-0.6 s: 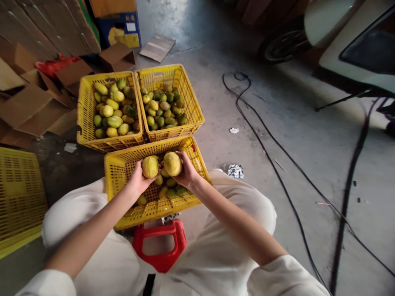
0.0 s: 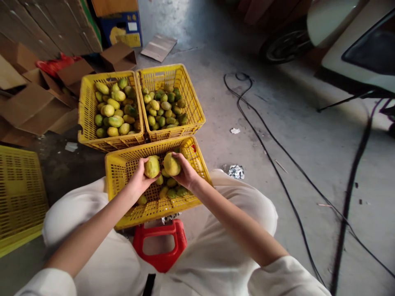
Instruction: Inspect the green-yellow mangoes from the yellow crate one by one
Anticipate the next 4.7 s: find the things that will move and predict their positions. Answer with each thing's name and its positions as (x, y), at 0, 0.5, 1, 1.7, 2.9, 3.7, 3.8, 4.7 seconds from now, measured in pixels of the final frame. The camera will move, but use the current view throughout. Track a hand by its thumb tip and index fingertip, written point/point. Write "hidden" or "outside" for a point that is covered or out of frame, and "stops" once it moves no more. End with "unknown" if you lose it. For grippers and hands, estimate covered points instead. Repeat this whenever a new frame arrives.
left hand: (147, 158)/(150, 158) (154, 156)/(152, 156) (149, 156)/(152, 156) (147, 157)/(150, 156) (148, 159)/(153, 157) (151, 159)/(154, 159) (153, 159)/(155, 159) (156, 159)/(154, 159)
right hand: (170, 153)/(169, 154) (166, 150)/(169, 153) (173, 151)/(170, 152) (173, 152)/(171, 152) (174, 145)/(172, 152) (174, 150)/(173, 152) (172, 150)/(172, 152) (169, 151)/(171, 153)

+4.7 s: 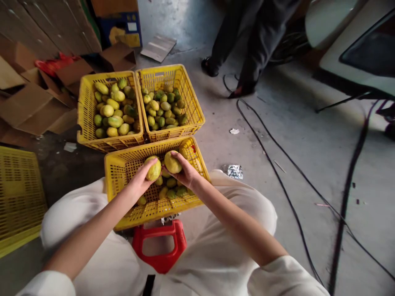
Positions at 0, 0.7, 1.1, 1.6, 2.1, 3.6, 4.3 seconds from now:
left hand: (156, 160)/(154, 159) (151, 157)/(152, 158) (153, 158)/(151, 157) (166, 161)/(159, 162) (161, 162)/(155, 160) (156, 160)/(153, 159) (150, 159)/(155, 161)

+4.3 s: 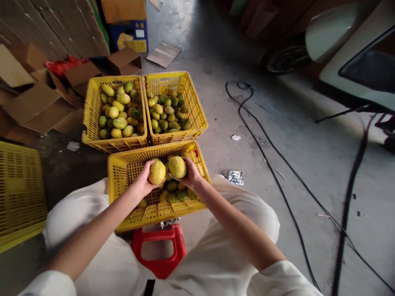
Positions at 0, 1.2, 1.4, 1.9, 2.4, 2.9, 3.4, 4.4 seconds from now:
left hand: (154, 161)/(159, 163) (156, 156)/(160, 160) (158, 158)/(157, 158) (154, 162)/(160, 159) (165, 164)/(161, 162) (155, 161)/(160, 158) (164, 164)/(159, 163) (158, 159)/(161, 161)

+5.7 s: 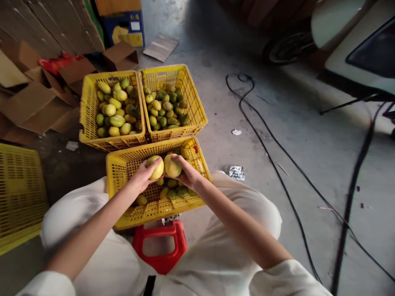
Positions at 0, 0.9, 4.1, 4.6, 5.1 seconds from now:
yellow mango: (156, 168) (154, 168) (151, 165) (151, 169) (142, 172)
left hand: (166, 156)/(157, 159) (162, 155)/(156, 158) (158, 158)/(155, 156) (156, 159)/(153, 160) (143, 161)/(141, 163)

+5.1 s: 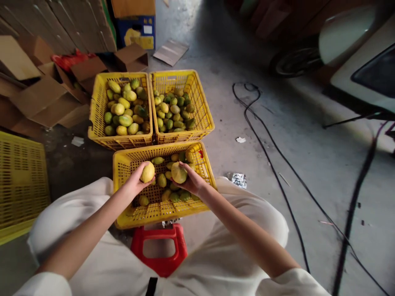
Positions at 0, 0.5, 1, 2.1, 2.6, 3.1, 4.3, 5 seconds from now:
yellow mango: (147, 172) (152, 182) (156, 169) (132, 95) stops
green-yellow mango: (179, 173) (148, 128) (146, 117) stops
left hand: (151, 161)/(149, 163) (152, 171)/(149, 174) (160, 160)/(159, 162) (141, 165)/(144, 161) (139, 163)/(140, 158) (128, 152)/(129, 146) (137, 154)/(138, 150) (143, 203)/(149, 205)
right hand: (176, 162)/(177, 165) (162, 126)/(160, 129) (210, 165)/(210, 160) (173, 170)/(178, 162) (143, 188)/(141, 177) (129, 204)/(128, 196) (167, 202)/(161, 197) (163, 199)/(159, 194)

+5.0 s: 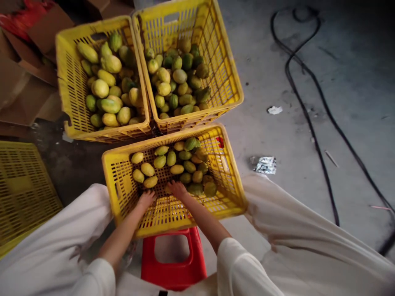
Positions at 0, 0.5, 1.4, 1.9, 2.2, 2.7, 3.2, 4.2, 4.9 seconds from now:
yellow mango with green streaks: (152, 197) (153, 197) (147, 191) (149, 176) (138, 160) (142, 157) (149, 163) (148, 163) (146, 162)
large green mango: hidden hidden (169, 192) (201, 179) (206, 158) (212, 155) (200, 164) (211, 157) hidden
left hand: (150, 199)/(157, 200) (153, 205)/(154, 193) (157, 205)/(152, 181) (158, 172)/(151, 167) (133, 147)/(135, 148) (141, 138)/(144, 146) (149, 147)/(149, 152) (149, 143)/(151, 149) (143, 149)/(154, 146)
right hand: (171, 192)/(167, 186) (162, 202)/(158, 190) (159, 208)/(160, 182) (196, 171)/(188, 159) (200, 141)/(195, 140) (209, 132)/(203, 137) (189, 146)/(188, 146) (204, 134)/(197, 135) unknown

